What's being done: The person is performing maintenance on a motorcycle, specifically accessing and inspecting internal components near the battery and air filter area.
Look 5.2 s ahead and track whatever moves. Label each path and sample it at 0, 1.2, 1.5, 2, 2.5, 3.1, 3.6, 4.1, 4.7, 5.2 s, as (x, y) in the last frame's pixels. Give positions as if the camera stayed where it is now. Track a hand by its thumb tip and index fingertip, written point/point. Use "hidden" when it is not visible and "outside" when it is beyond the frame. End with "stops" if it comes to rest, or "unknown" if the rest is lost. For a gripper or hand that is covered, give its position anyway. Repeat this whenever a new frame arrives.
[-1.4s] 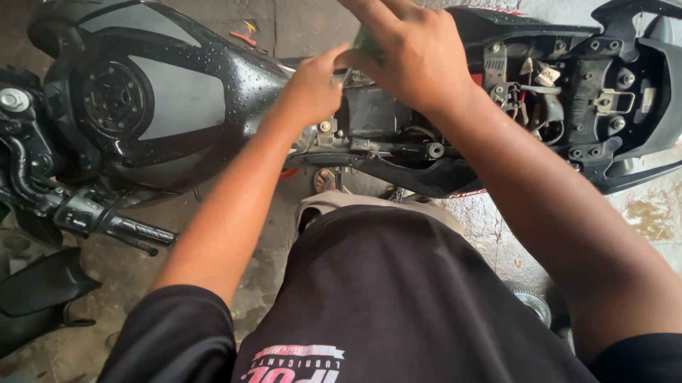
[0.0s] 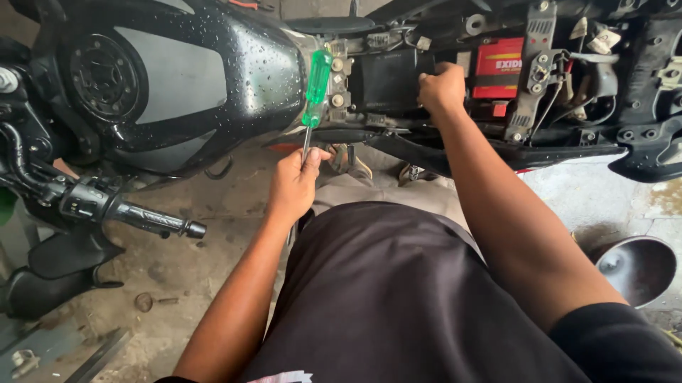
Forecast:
green-handled screwdriver: (312, 112) (318, 119) (323, 117) (324, 117) (328, 120) (316, 118) (291, 141) (290, 145) (301, 121) (344, 106)
black plastic air filter cover: (392, 79) (390, 82) (397, 80) (402, 83) (390, 144) (361, 171) (347, 190) (347, 197) (353, 175) (392, 163)
left hand: (316, 150)/(326, 159) (321, 155)/(327, 164) (322, 155)/(329, 163) (324, 155)/(329, 162) (335, 154)/(331, 148) (325, 164)/(317, 179) (309, 182)/(309, 190) (309, 182)/(308, 191) (316, 164)/(313, 176) (344, 153)/(347, 156)
right hand: (421, 76)/(432, 69) (423, 73)/(429, 69) (427, 77)/(430, 71) (435, 71)/(446, 68) (427, 137)/(421, 135) (420, 136)/(414, 159) (361, 97)/(421, 75) (359, 99)/(416, 76) (413, 151)/(397, 150) (438, 171)/(429, 160)

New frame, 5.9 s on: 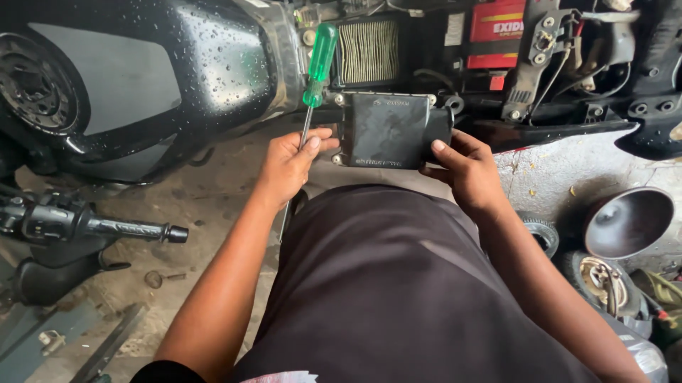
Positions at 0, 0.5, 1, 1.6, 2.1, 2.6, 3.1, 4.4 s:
green-handled screwdriver: (314, 89) (285, 107) (282, 115) (277, 99) (261, 106) (264, 108) (269, 113) (275, 115)
black plastic air filter cover: (394, 131) (403, 129) (400, 137) (339, 119) (326, 122) (328, 125) (330, 131) (335, 133)
pleated air filter: (369, 51) (369, 51) (369, 51) (369, 51) (369, 51) (369, 51) (369, 51) (355, 27)
left hand: (318, 139)/(329, 133) (303, 128)/(308, 145) (294, 115)/(303, 129) (299, 120)/(297, 133) (286, 124)/(285, 136) (289, 128)/(284, 142) (292, 134)/(286, 147) (296, 136)/(291, 149)
right hand: (437, 142)/(426, 132) (444, 143)/(436, 132) (436, 153)/(434, 147) (405, 111)/(392, 117) (393, 49)/(404, 43) (401, 42)/(404, 48) (401, 54)/(403, 51) (360, 30)/(394, 27)

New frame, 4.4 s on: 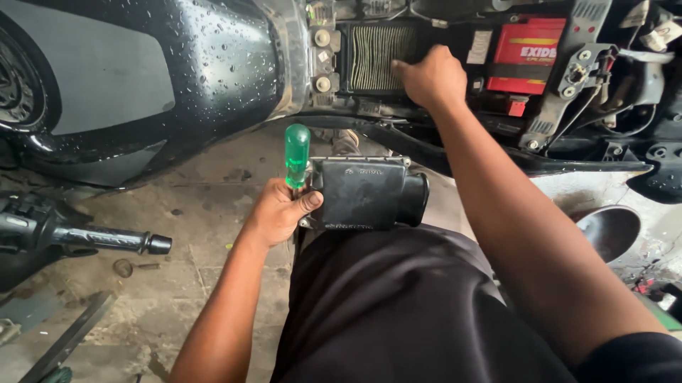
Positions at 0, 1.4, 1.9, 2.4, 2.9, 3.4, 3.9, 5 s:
green-handled screwdriver: (296, 171) (282, 165) (252, 192) (242, 205) (246, 192) (246, 195) (250, 192) (254, 196)
black plastic air filter cover: (364, 195) (360, 193) (335, 203) (322, 209) (323, 205) (323, 205) (325, 204) (326, 210)
pleated air filter: (384, 59) (532, 155) (489, 113) (404, 80) (400, 87) (408, 79) (396, 73) (414, 88)
left hand: (321, 197)/(312, 208) (309, 200)/(301, 211) (284, 219)/(285, 221) (274, 225)/(280, 223) (275, 217)/(280, 218) (275, 217)/(280, 216) (278, 216)/(282, 218) (278, 222)/(278, 231)
right hand: (392, 67)/(430, 65) (553, 178)/(553, 150) (515, 95)/(553, 42) (379, 75)/(391, 20) (429, 87)/(424, 57) (437, 50)/(437, 35) (423, 48)/(440, 31) (440, 55)/(468, 41)

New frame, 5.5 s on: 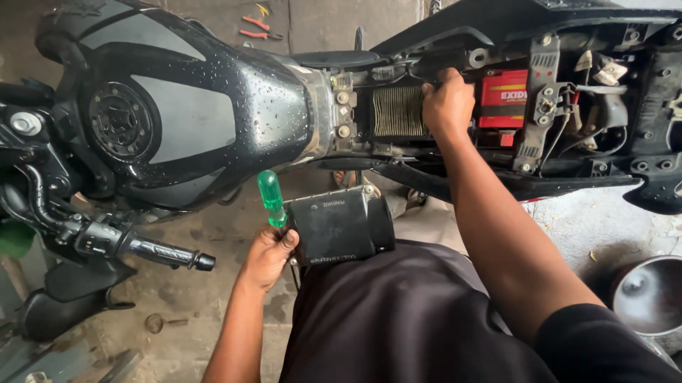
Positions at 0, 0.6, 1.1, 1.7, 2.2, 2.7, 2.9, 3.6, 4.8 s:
green-handled screwdriver: (275, 211) (275, 210) (276, 210) (277, 208) (300, 193) (335, 176) (331, 156) (305, 146) (363, 94)
black plastic air filter cover: (339, 226) (338, 224) (340, 225) (340, 223) (360, 217) (388, 200) (387, 172) (385, 116) (389, 101)
left hand: (295, 233)/(289, 249) (295, 232)/(293, 243) (296, 231)/(291, 248) (296, 230)/(293, 243) (315, 219)/(311, 232) (347, 199)/(344, 211) (347, 177)/(338, 195) (316, 162)/(324, 159) (364, 115)/(365, 129)
right hand: (425, 86)/(442, 74) (425, 86)/(438, 77) (430, 91)/(443, 83) (422, 132)/(423, 109) (420, 135)/(422, 117) (427, 208)/(428, 200) (425, 179)/(438, 179) (419, 114)/(432, 111) (417, 101)/(430, 100)

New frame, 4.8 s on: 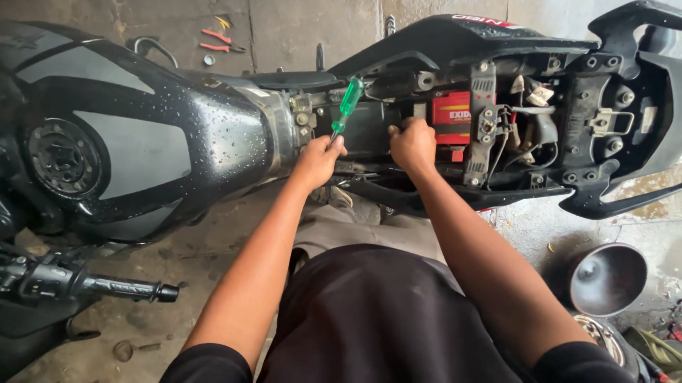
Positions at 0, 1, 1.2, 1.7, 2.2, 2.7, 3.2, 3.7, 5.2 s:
green-handled screwdriver: (341, 120) (356, 123) (377, 134) (532, 140) (463, 169) (460, 172) (446, 173) (438, 177) (433, 164)
black plastic air filter cover: (364, 128) (355, 126) (351, 124) (335, 146) (342, 156) (341, 158) (342, 163) (352, 167) (352, 167)
left hand: (341, 140)/(342, 152) (350, 140)/(346, 152) (366, 159)/(361, 155) (355, 164)/(358, 138) (364, 164)/(363, 146) (362, 170)/(364, 144) (368, 169)/(366, 134) (353, 111)/(359, 107) (353, 100)/(359, 92)
right hand: (391, 128)/(402, 128) (386, 127)/(399, 130) (393, 145)/(409, 105) (529, 138)/(609, 137) (463, 167)/(507, 158) (460, 171)/(501, 164) (450, 172)/(478, 168) (440, 175)/(468, 170) (437, 164)/(461, 159)

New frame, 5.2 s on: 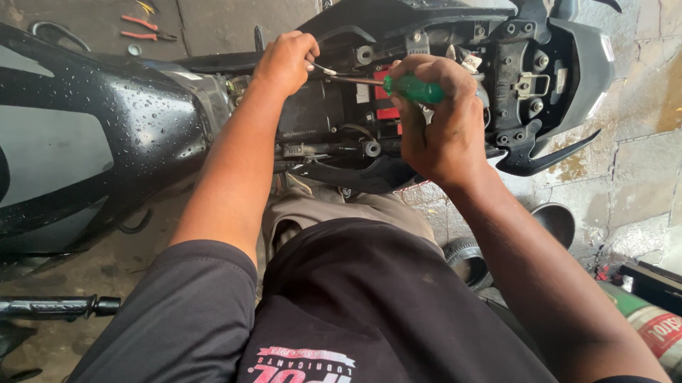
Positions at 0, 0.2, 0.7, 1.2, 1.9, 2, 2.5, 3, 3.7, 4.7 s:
green-handled screwdriver: (400, 85) (404, 88) (402, 88) (384, 89) outside (337, 22) (357, 54) (349, 58) (359, 43) (372, 38)
left hand: (306, 64)/(313, 54) (306, 65)/(313, 56) (306, 66)/(313, 56) (307, 62)/(314, 53) (303, 60)/(307, 50) (302, 60)/(307, 50) (314, 98)/(310, 81) (349, 83)/(341, 65) (351, 64)/(355, 59) (322, 150)/(305, 110)
right hand: (402, 91)/(428, 69) (407, 93)/(432, 73) (404, 94)/(430, 74) (384, 91)/(402, 65) (336, 9)/outside (339, 3)/outside (329, 54)/outside (342, 73)/(334, 12) (355, 64)/(346, 2) (359, 53)/(373, 12)

